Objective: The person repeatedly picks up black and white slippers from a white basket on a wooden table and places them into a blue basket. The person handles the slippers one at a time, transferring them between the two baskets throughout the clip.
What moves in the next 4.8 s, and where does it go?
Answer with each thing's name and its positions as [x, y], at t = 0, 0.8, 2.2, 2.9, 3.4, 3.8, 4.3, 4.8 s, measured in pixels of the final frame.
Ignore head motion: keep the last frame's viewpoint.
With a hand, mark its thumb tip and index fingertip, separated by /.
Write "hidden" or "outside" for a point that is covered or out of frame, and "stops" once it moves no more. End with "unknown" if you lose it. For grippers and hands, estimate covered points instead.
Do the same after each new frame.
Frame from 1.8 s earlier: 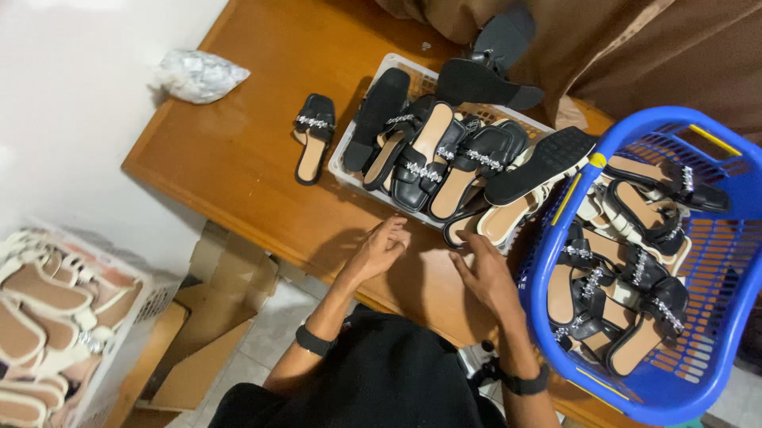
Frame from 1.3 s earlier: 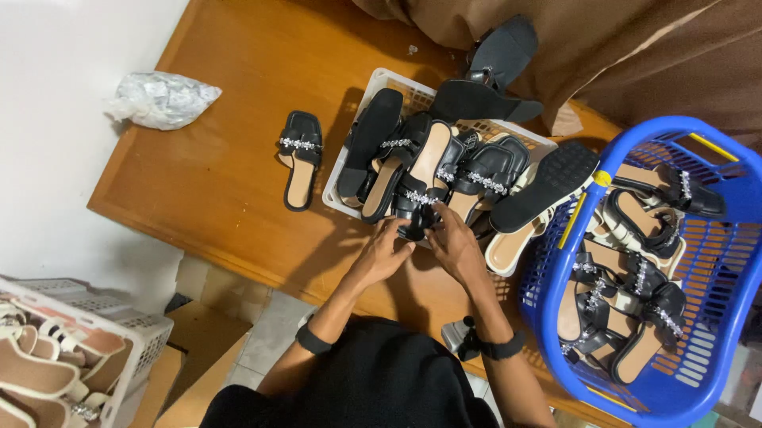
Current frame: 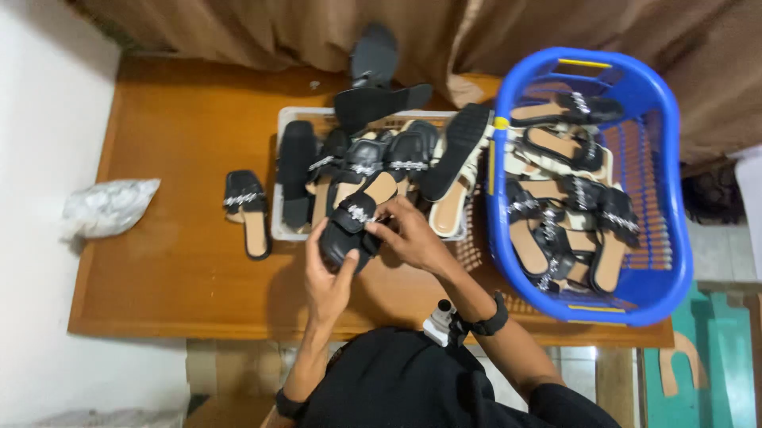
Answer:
black slipper with rhinestone strap: [360, 220] [494, 250] [648, 147] [576, 166] [588, 164] [627, 162] [612, 162] [612, 162]
left hand: [359, 251]/[329, 219] [472, 236]/[472, 234] [670, 166]/[640, 129] [606, 176]/[589, 143] [612, 173]/[614, 142] [677, 189]/[655, 146] [490, 264]/[471, 245] [341, 265]/[332, 256]
right hand: [370, 227]/[378, 218] [581, 294]/[584, 245] [723, 225]/[736, 194] [671, 254]/[669, 226] [667, 247]/[668, 227] [677, 258]/[675, 235] [579, 286]/[574, 258] [420, 267]/[416, 241]

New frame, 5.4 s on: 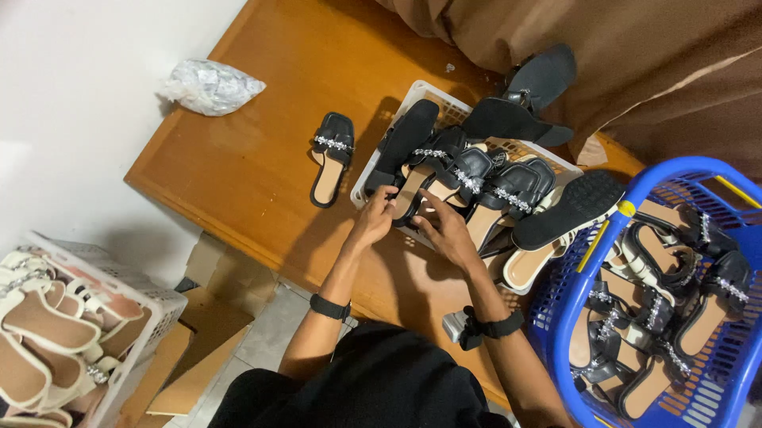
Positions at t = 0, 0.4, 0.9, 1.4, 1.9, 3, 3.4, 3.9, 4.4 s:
black slipper with rhinestone strap: [426, 172] [423, 172] [440, 193] [552, 253] [679, 324] [664, 263] [681, 270] [671, 266] [669, 263]
left hand: [391, 203]/[393, 190] [399, 202]/[396, 193] [431, 233]/[425, 214] [542, 302]/[539, 269] [666, 373]/[664, 340] [660, 292]/[658, 272] [664, 306]/[695, 274] [661, 300]/[680, 274] [739, 394]/[729, 344]
right hand: [416, 218]/[423, 191] [404, 214]/[411, 192] [457, 257]/[460, 232] [571, 347]/[583, 313] outside/[709, 395] [739, 424]/[743, 401] [737, 424]/[742, 402] [726, 419]/[727, 397] [703, 411]/[704, 393]

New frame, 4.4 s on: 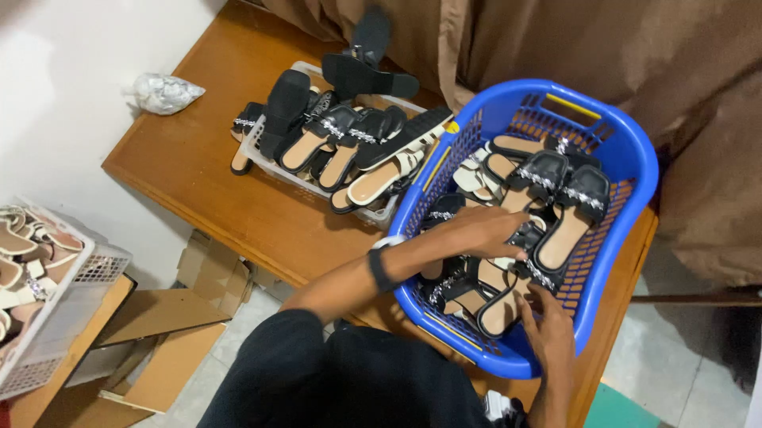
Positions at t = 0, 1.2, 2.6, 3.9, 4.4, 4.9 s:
black slipper with rhinestone strap: [352, 147] [352, 147] [316, 141] [421, 248] [482, 280] [503, 267]
left hand: [517, 258]/[518, 219] [305, 168]/[308, 159] [296, 171]/[301, 156] [366, 226]/[385, 215] [419, 281]/[450, 237] [446, 263]/[472, 225]
right hand: [524, 301]/[531, 287] [300, 166]/[312, 153] [271, 161]/[283, 140] [452, 287]/[502, 261] [510, 321]/[555, 291] [522, 312]/[573, 277]

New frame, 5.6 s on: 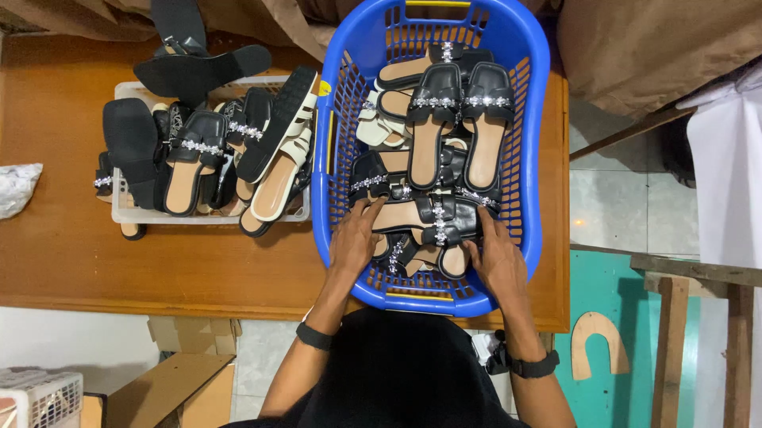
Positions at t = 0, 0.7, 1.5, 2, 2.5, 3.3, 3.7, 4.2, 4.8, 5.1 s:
black slipper with rhinestone strap: [425, 218] [426, 216] [424, 216] [422, 222] [406, 231] stops
black slipper with rhinestone strap: [194, 162] [194, 162] [194, 162] [194, 162] [194, 162] [194, 162] [194, 162] [193, 172] [176, 184] [168, 216]
left hand: [379, 239]/[383, 197] [379, 234]/[383, 193] [381, 234]/[382, 197] [379, 240]/[370, 206] [223, 268]/[218, 253] [149, 234]/[146, 226] [146, 223]/[125, 202] [160, 221]/[121, 189] [143, 225]/[109, 199] [114, 266]/[96, 229]
right hand: [465, 244]/[483, 207] [462, 248]/[482, 210] [465, 247]/[472, 218] [465, 264]/[464, 234] [299, 282]/[302, 256] [146, 243]/[144, 218] [143, 236]/[142, 215] [150, 242]/[149, 220] [154, 240]/[157, 214] [146, 216]/[168, 180]

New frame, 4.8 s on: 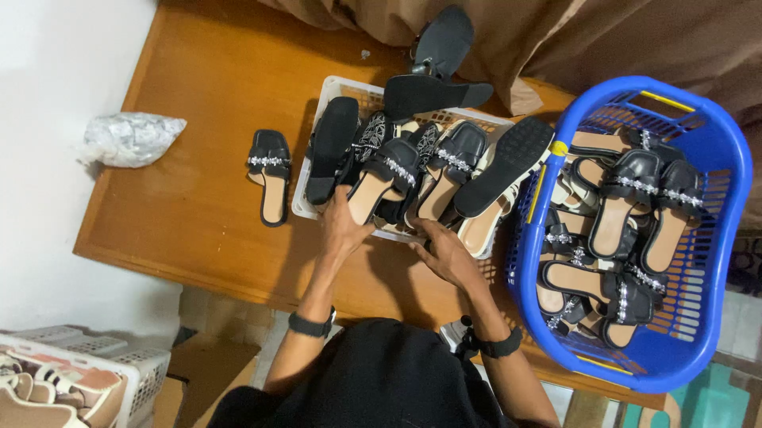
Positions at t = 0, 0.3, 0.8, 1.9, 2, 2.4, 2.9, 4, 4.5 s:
black slipper with rhinestone strap: [381, 182] [396, 218] [456, 263] [611, 278] [619, 274] [664, 274] [655, 172] [564, 197] [568, 196]
left hand: [374, 222]/[349, 187] [368, 263]/[359, 221] [439, 306]/[437, 273] [605, 286]/[607, 263] [618, 280]/[617, 252] [653, 328]/[652, 303] [669, 250]/[653, 214] [584, 266]/[571, 260] [622, 305]/[617, 270]
right hand: [412, 247]/[416, 220] [451, 231]/[474, 200] [526, 273]/[532, 250] [694, 322]/[710, 305] [703, 320]/[728, 299] outside [720, 221]/outside [587, 253]/[581, 240] [631, 274]/[614, 236]

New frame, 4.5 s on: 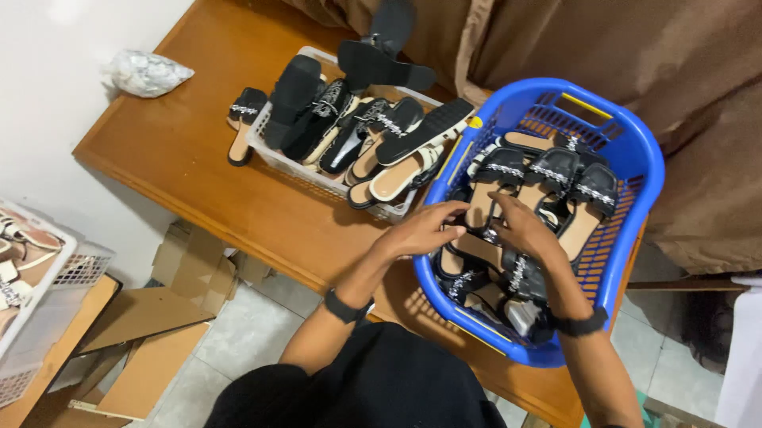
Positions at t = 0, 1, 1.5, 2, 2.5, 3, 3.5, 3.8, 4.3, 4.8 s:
white slipper with black sole: [424, 132] [424, 132] [411, 119] [389, 106] [322, 115] [320, 126] [304, 108] stops
white slipper with black sole: [405, 171] [405, 171] [405, 171] [405, 171] [405, 171] [406, 149] [394, 140] [356, 127] [326, 125] [316, 113]
black slipper with rhinestone strap: hidden hidden hidden hidden hidden [349, 165] [349, 165] [349, 165] [349, 165] [377, 157]
left hand: [463, 232]/[468, 204] [306, 163]/[314, 151] [352, 142]/[360, 124] [344, 132]/[350, 115] [312, 130]/[314, 125] [302, 136]/[299, 126] [306, 131]/[305, 120] [322, 138]/[325, 129] [295, 133]/[294, 115] [311, 134]/[315, 125]
right hand: [501, 231]/[491, 196] [348, 169]/[367, 144] [370, 136]/[393, 138] [352, 135]/[371, 132] [319, 147]/[335, 131] [357, 162]/[402, 147] [338, 149]/[384, 141] [310, 156]/[347, 126] [319, 160]/[346, 136] [358, 165]/[388, 157]

